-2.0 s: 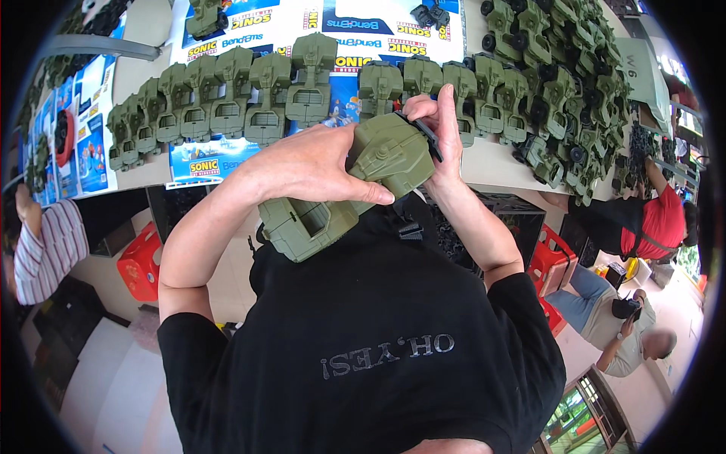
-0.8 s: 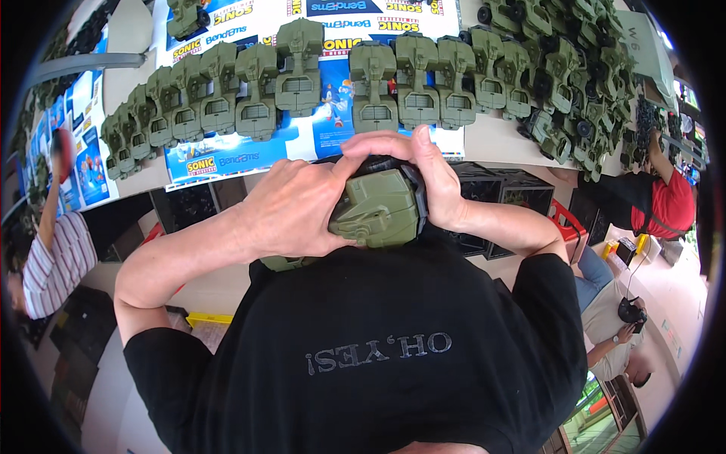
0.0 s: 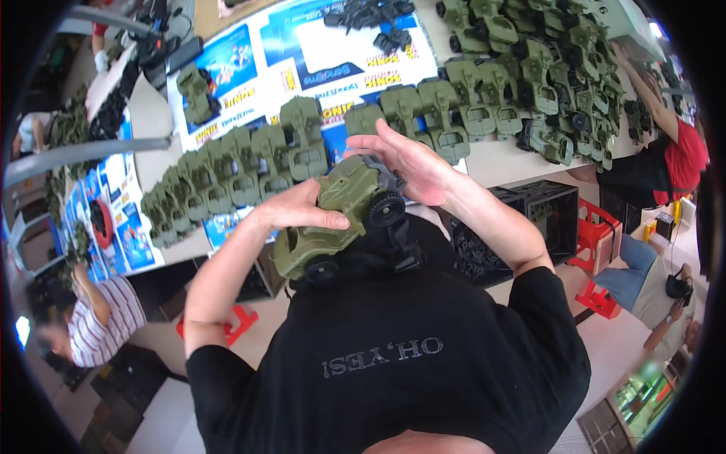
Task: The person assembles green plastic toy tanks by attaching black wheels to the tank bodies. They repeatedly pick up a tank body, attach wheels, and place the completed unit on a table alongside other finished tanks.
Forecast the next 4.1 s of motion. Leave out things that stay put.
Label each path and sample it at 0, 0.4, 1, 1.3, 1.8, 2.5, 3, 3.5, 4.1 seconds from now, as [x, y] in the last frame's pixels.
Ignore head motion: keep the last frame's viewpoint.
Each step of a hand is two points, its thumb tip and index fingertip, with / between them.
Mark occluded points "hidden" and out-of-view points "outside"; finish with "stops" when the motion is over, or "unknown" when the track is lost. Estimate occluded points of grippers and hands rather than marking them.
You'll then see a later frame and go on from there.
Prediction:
green plastic toy vehicle: [338, 218] [363, 116] [510, 75] [521, 91] stops
green plastic toy vehicle: [304, 138] [304, 138] [304, 138] [304, 138] [306, 140] [298, 147] [320, 189] [334, 211] [335, 218]
black plastic bumper piece: [386, 173] [348, 60] [504, 39] hidden hidden hidden hidden hidden hidden
black plastic bumper piece: [400, 37] [400, 37] [400, 37] [400, 37] [400, 37] [402, 41] [411, 85] [400, 134] [376, 179]
left hand: [350, 224]/[354, 190] [374, 105]/[348, 96] [374, 138]/[370, 124] [290, 161]/[287, 154] [323, 122]/[279, 109] [300, 127]/[277, 102] [328, 174]/[322, 140] [354, 225]/[351, 153] [356, 235]/[355, 160]
right hand: [381, 120]/[351, 146] [377, 189]/[398, 123] [502, 116]/[526, 91] [511, 119]/[533, 100] [485, 99]/[506, 80] [402, 43]/[404, 28] [406, 76]/[400, 63] [414, 129]/[401, 106] [389, 187]/[359, 152]

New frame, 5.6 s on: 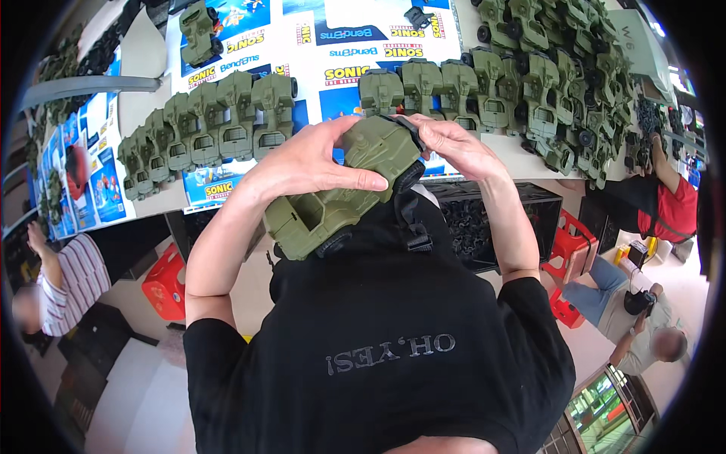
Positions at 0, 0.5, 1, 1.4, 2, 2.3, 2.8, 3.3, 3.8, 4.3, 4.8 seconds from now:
green plastic toy vehicle: [344, 187] [350, 207] [357, 232] [362, 254] [342, 165] [341, 123] [484, 75] [611, 175] [611, 154] [605, 140] hidden
black plastic bumper piece: [408, 129] [426, 179] [421, 208] [421, 245] [381, 140] [367, 79] [499, 22] hidden hidden hidden hidden
left hand: [385, 186]/[371, 134] [367, 238]/[383, 150] [371, 271]/[383, 189] [352, 264]/[379, 204] [334, 206]/[361, 119] [361, 158]/[346, 67] [477, 92]/[438, 40] [357, 112]/[359, 106] [399, 111]/[396, 107] [410, 117]/[406, 109] [246, 42]/[231, 36]
right hand: [421, 129]/[393, 121] [421, 143]/[390, 146] [403, 143]/[356, 179] [404, 194]/[364, 198] [406, 90]/[358, 118] [438, 117]/[448, 87] [469, 132]/[511, 100] [595, 181]/[610, 188] [599, 163]/[613, 164] [601, 152]/[612, 160] [608, 133]/[614, 132]

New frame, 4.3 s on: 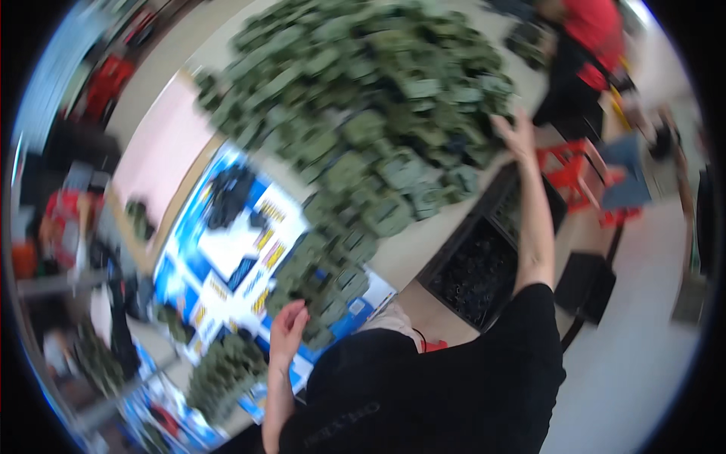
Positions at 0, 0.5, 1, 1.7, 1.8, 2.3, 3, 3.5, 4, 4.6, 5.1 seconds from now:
green plastic toy vehicle: [175, 323] [175, 323] [177, 307] [244, 335] [257, 346] [277, 386] [281, 377] [291, 388] [291, 380] stops
black plastic bumper piece: [259, 219] [259, 219] [259, 219] [259, 219] [259, 219] [259, 219] [292, 297] [278, 372] [283, 346] [272, 345] [270, 338]
left hand: [305, 313]/[304, 303] [197, 321]/[187, 321] [186, 309]/[170, 310] [255, 365]/[261, 343] [281, 387]/[251, 351] [294, 393]/[262, 352] [301, 392]/[265, 345] [302, 414]/[284, 355] [304, 397]/[285, 351] [300, 386]/[275, 347] [294, 382]/[273, 348]
right hand: [496, 117]/[515, 104] [467, 121]/[473, 105] [281, 266]/[274, 257] [287, 353]/[248, 319] [297, 359]/[254, 323] [254, 220]/[257, 206] [292, 296]/[286, 283] [292, 376]/[269, 357] [272, 329]/[269, 340] [267, 331]/[260, 329] [264, 325]/[261, 326]

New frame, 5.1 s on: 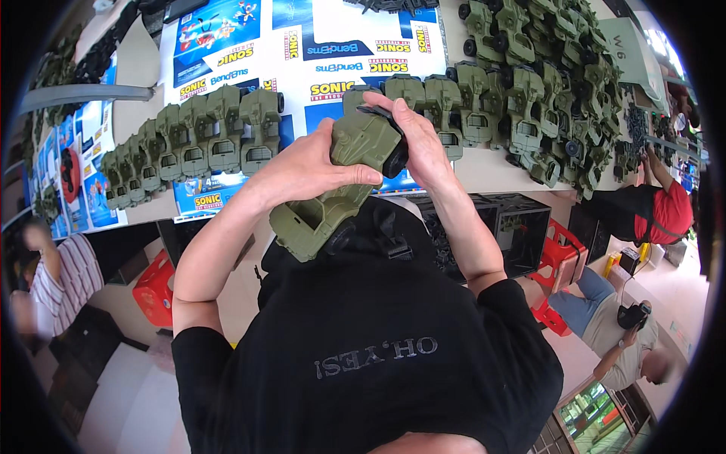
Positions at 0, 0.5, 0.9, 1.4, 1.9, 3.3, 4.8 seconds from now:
green plastic toy vehicle: [339, 184] [335, 187] [341, 212] [338, 259] [308, 189] outside hidden
black plastic bumper piece: [383, 117] [389, 129] [405, 190] [382, 255] [346, 155] hidden hidden
bunch of black plastic bumper pieces: [392, 5] [392, 5] [392, 5] [392, 5] [392, 5] [392, 5] [340, 16]
left hand: [383, 184]/[339, 136] [375, 195]/[343, 137] [355, 245]/[361, 164] [330, 255]/[354, 216] [313, 213]/[328, 136] [368, 73]/[349, 62] outside
right hand: [403, 98]/[365, 100] [398, 104]/[366, 106] [395, 115]/[340, 153] [377, 214]/[342, 210] [343, 96]/[309, 133] outside [343, 15]/[363, 4]

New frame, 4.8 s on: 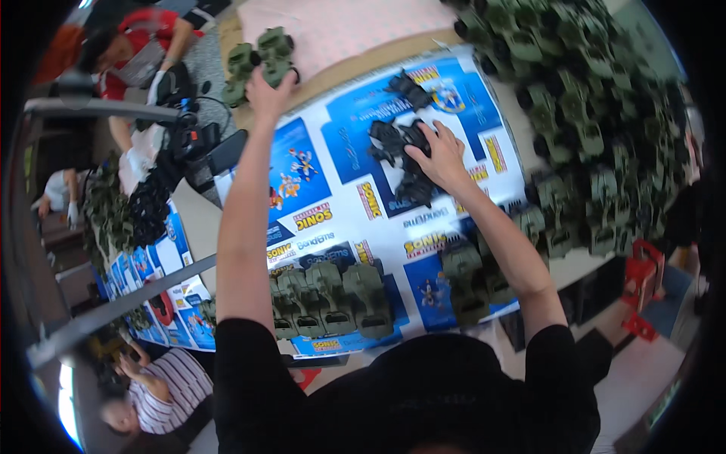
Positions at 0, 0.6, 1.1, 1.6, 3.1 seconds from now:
green plastic toy vehicle: [276, 58] [297, 102] [326, 175] hidden [384, 255]
black plastic bumper piece: hidden hidden [480, 320] [480, 320] [507, 329]
left hand: [293, 76]/[259, 66] [296, 110]/[267, 95] [311, 155]/[275, 134] [273, 163]/[252, 151] [371, 222]/[389, 191]
right hand: [406, 151]/[418, 124] [529, 309]/[526, 308] [482, 355]/[478, 356] [470, 329]/[472, 331] [512, 338]/[510, 330]

